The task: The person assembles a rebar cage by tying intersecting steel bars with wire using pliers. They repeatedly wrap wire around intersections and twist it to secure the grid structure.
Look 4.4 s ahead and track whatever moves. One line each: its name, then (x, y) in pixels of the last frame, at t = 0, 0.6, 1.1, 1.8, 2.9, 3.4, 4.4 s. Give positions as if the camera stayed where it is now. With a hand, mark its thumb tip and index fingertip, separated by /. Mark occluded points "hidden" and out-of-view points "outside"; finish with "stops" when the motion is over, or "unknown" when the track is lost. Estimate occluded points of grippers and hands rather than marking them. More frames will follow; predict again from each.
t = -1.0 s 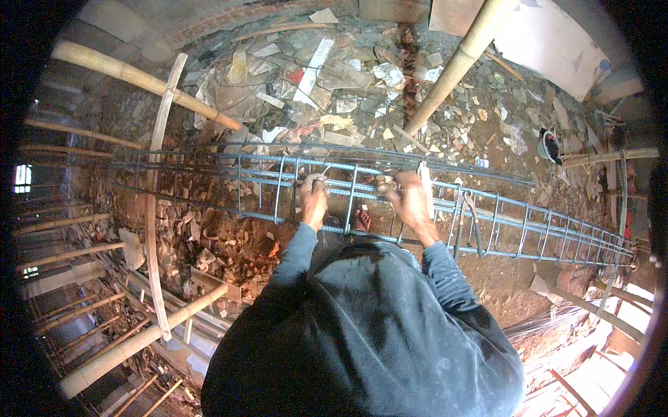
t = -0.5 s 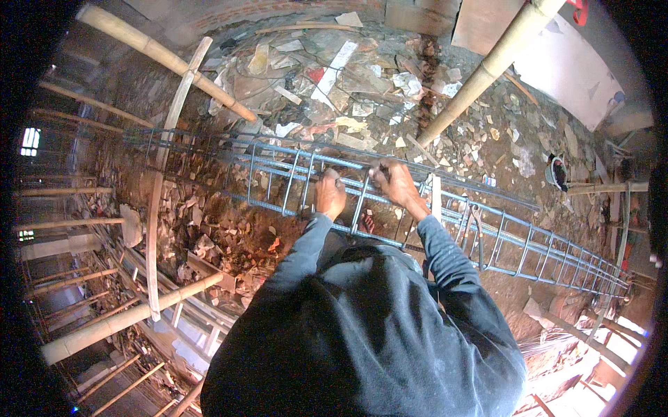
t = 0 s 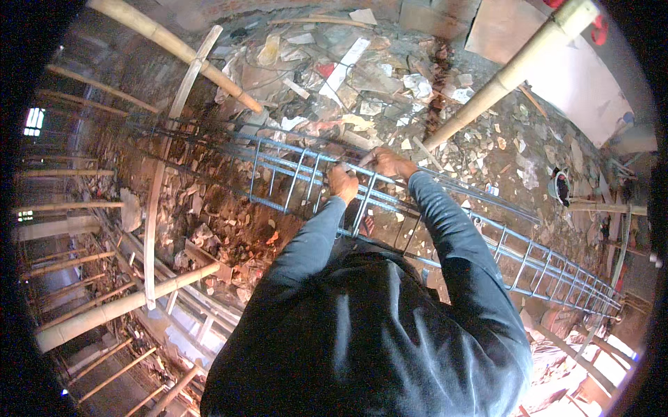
short thin tie wire: (358, 165) (378, 165) (378, 162) (383, 167) (381, 178) (381, 178) (376, 171)
left hand: (352, 172)/(349, 170) (348, 210)/(350, 210) (350, 224)/(352, 224) (377, 181)/(369, 175) (375, 180)/(370, 183) (378, 180)/(371, 186) (361, 187)/(365, 172)
right hand: (369, 170)/(363, 167) (386, 165)/(381, 162) (390, 163)/(383, 161) (393, 162)/(398, 154) (389, 195)/(386, 187) (392, 177)/(394, 167) (385, 177)/(381, 172)

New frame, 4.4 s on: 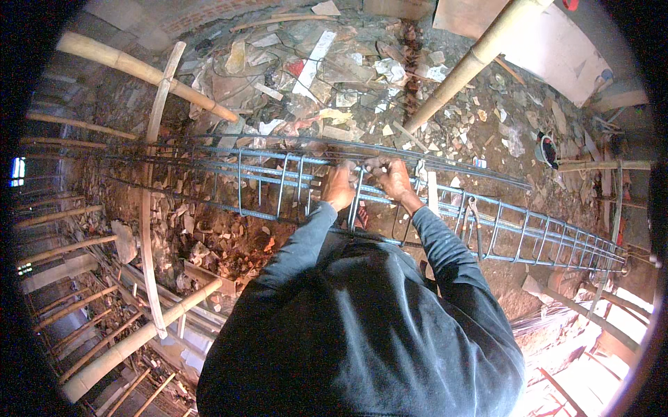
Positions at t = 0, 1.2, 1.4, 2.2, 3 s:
metal tying pliers: (471, 214) hidden hidden (472, 218) (460, 184)
left hand: (350, 182)/(351, 167) (357, 122)/(350, 117) (348, 155)/(341, 153) (373, 212)/(371, 217) (376, 193)/(370, 193)
right hand: (372, 169)/(368, 165) (373, 168)/(372, 162) (368, 165)/(373, 161) (457, 241)/(483, 225) (461, 198)/(466, 189)

